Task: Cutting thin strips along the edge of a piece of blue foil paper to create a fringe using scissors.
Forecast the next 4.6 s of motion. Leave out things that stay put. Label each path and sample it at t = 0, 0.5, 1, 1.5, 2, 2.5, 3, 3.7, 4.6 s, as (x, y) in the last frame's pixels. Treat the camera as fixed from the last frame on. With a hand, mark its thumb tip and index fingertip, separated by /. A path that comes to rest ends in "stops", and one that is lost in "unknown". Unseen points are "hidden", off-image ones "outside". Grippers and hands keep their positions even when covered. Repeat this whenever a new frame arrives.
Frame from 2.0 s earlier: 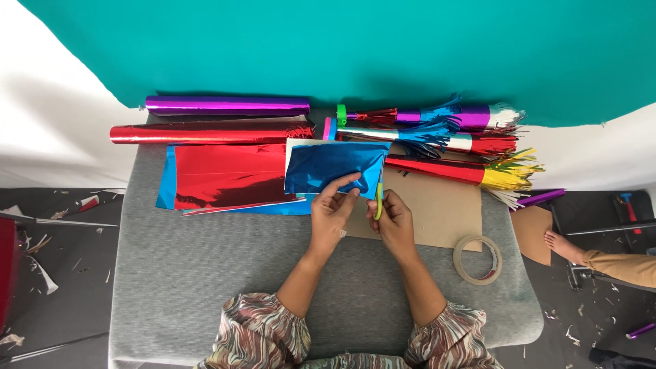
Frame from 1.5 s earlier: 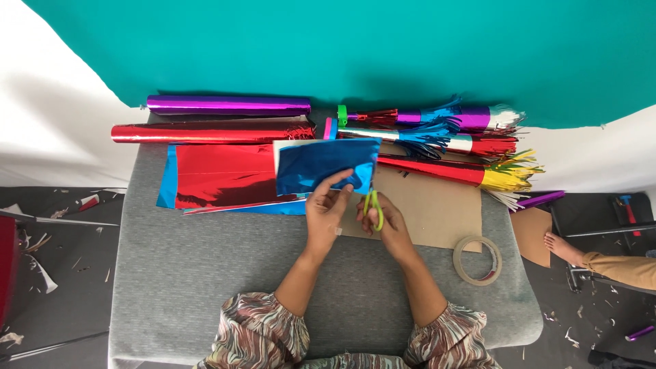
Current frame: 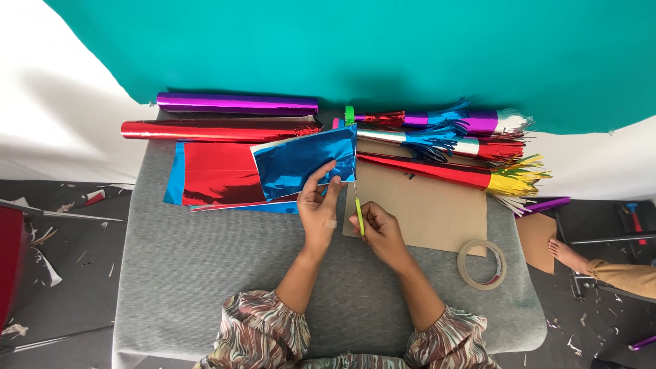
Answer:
folded blue foil piece: (305, 162) (314, 163) (320, 164) (327, 165) (333, 168) (340, 169) (346, 169) (350, 170) (303, 162)
scissors with lime-green handles: (358, 204) (362, 202) (365, 199) (370, 197) (373, 196) (379, 195) (385, 194) (389, 193) (353, 208)
left hand: (335, 180)/(332, 163) (344, 183)/(341, 165) (348, 187)/(347, 171) (354, 188)/(352, 171) (359, 190)/(358, 172) (366, 194)/(367, 177) (370, 197)/(372, 179) (371, 198)/(374, 180) (336, 180)/(329, 164)
right hand: (352, 217)/(353, 222) (355, 212)/(356, 220) (358, 210)/(358, 219) (362, 208)/(361, 216) (366, 206)/(363, 214) (371, 204)/(367, 212) (376, 201)/(371, 208) (379, 200)/(375, 208) (348, 222)/(352, 225)

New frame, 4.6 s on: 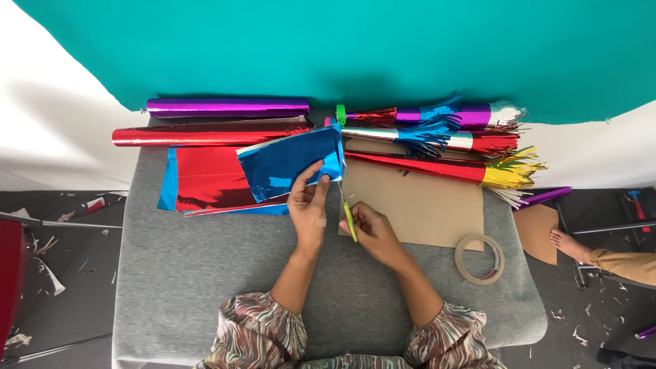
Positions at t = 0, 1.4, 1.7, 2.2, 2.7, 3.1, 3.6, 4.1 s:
folded blue foil piece: (293, 163) (297, 163) (293, 163) (299, 165) (298, 165) (299, 165) (306, 165) (313, 166)
scissors with lime-green handles: (346, 207) (353, 203) (350, 204) (350, 204) (350, 204) (352, 203) (355, 202) (358, 200)
left hand: (327, 179)/(320, 164) (327, 180)/(323, 163) (325, 179)/(319, 162) (329, 181)/(323, 164) (330, 181)/(324, 165) (329, 184)/(323, 169) (337, 184)/(331, 167) (343, 187)/(339, 170)
right hand: (342, 221)/(346, 224) (348, 219)/(353, 223) (346, 221)/(354, 222) (344, 219)/(352, 222) (345, 217)/(349, 220) (346, 215)/(351, 221) (348, 214)/(352, 220) (351, 211)/(354, 219)

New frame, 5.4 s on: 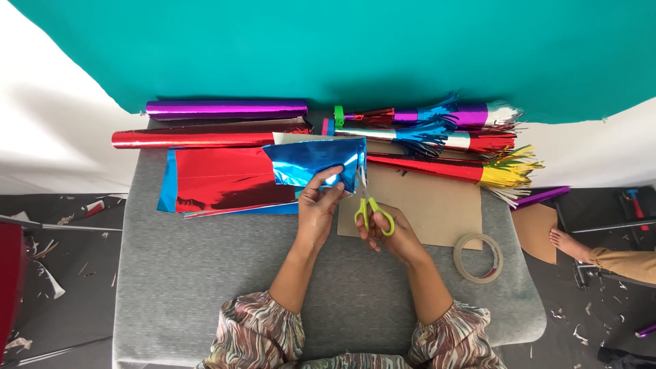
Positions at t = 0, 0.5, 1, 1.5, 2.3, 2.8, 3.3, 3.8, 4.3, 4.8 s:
folded blue foil piece: (316, 163) (316, 163) (318, 163) (301, 162) (317, 168) (316, 167) (323, 169) (333, 169) (337, 171) (339, 172)
scissors with lime-green handles: (368, 201) (370, 199) (370, 192) (363, 204) (362, 197) (359, 197) (363, 195) (370, 192) (374, 190) (376, 189)
left hand: (342, 186)/(337, 168) (341, 185)/(338, 166) (342, 186)/(339, 167) (332, 181)/(327, 164) (344, 189)/(341, 172) (344, 187)/(341, 170) (348, 189)/(346, 172) (355, 193)/(356, 175) (360, 196)/(362, 179) (361, 197)/(363, 180)
right hand: (373, 209)/(358, 223) (376, 206)/(361, 220) (374, 199)/(362, 216) (367, 212)/(359, 226) (357, 205)/(353, 217) (354, 206)/(353, 217) (358, 203)/(354, 214) (363, 200)/(358, 210) (367, 198)/(362, 207) (369, 198)/(364, 207)

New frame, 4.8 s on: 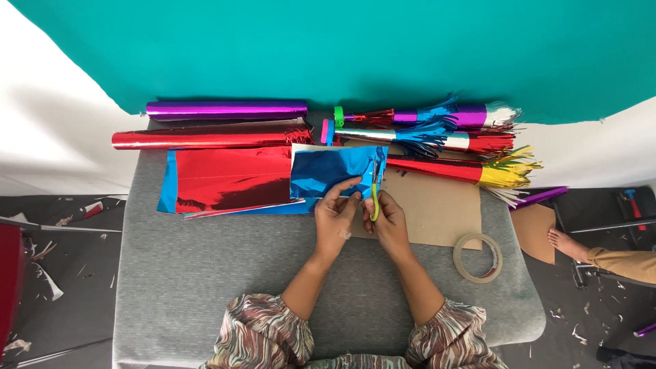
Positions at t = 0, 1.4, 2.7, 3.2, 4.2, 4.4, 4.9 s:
folded blue foil piece: (337, 171) (294, 162) (309, 163) (317, 163) (330, 165) (330, 165) (337, 166)
scissors with lime-green handles: (374, 189) (353, 200) (352, 198) (358, 196) (366, 194) (366, 194) (372, 190)
left hand: (359, 196)/(361, 179) (324, 182)/(321, 163) (335, 184)/(333, 166) (341, 187)/(340, 166) (352, 192)/(352, 171) (353, 193)/(354, 172) (357, 196)/(360, 176)
right hand: (368, 197)/(362, 207) (348, 215)/(346, 214) (347, 209)/(345, 218) (351, 205)/(349, 216) (358, 200)/(356, 211) (359, 199)/(357, 211) (365, 195)/(360, 204)

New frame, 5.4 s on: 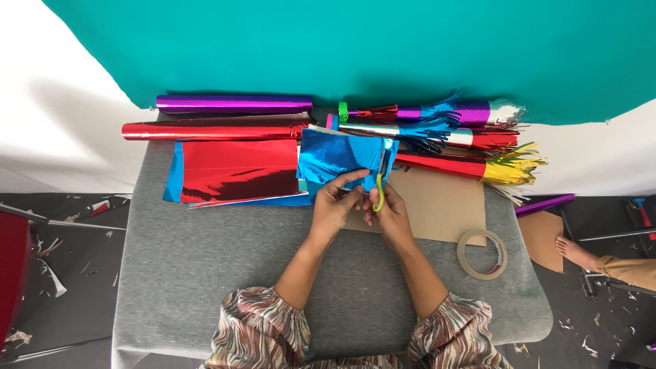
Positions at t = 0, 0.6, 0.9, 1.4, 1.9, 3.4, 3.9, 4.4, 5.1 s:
folded blue foil piece: (347, 158) (350, 161) (349, 160) (299, 150) (307, 151) (323, 154) (328, 155) (334, 157) (339, 158)
scissors with lime-green handles: (380, 179) (383, 178) (383, 178) (352, 195) (350, 193) (358, 189) (361, 187) (366, 185) (372, 182)
left hand: (362, 192)/(367, 171) (365, 193)/(370, 173) (365, 192)/(370, 172) (330, 172)/(328, 154) (335, 173)/(332, 154) (345, 178)/(345, 156) (350, 178)/(351, 157) (356, 185)/(357, 164) (357, 188)/(361, 168)
right hand: (372, 184)/(365, 193) (377, 183)/(369, 193) (376, 184)/(368, 193) (349, 205)/(345, 210) (346, 205)/(346, 213) (353, 198)/(352, 210) (356, 195)/(354, 208) (360, 192)/(355, 203) (365, 190)/(361, 201)

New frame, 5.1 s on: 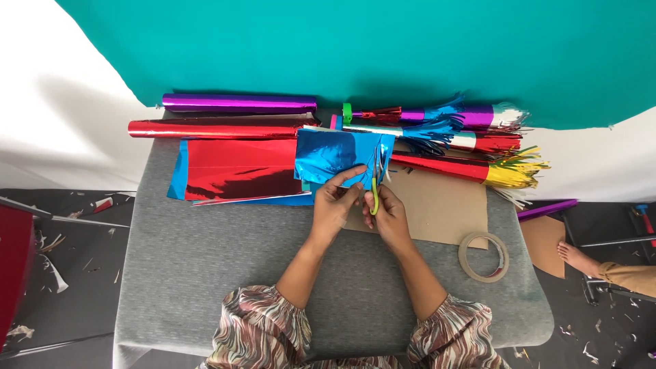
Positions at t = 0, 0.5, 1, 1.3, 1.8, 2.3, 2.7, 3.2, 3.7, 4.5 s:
folded blue foil piece: (342, 158) (348, 159) (353, 161) (353, 162) (316, 152) (309, 150) (311, 149) (306, 148) (331, 171) (345, 177)
scissors with lime-green handles: (374, 182) (379, 181) (384, 179) (384, 179) (359, 193) (352, 195) (353, 195) (375, 214) (384, 220) (376, 247)
left hand: (360, 188)/(364, 168) (365, 191)/(371, 172) (368, 192)/(374, 173) (368, 194)/(374, 175) (343, 175)/(341, 155) (339, 171)/(336, 152) (339, 174)/(338, 154) (331, 172)/(332, 156) (348, 199)/(355, 190) (354, 208)/(360, 198)
right hand: (368, 190)/(363, 201) (374, 186)/(368, 196) (378, 185)/(371, 195) (378, 183)/(372, 194) (361, 199)/(352, 210) (349, 204)/(349, 215) (349, 204)/(346, 214) (368, 236)/(372, 221) (390, 236)/(389, 221) (398, 259)/(397, 231)

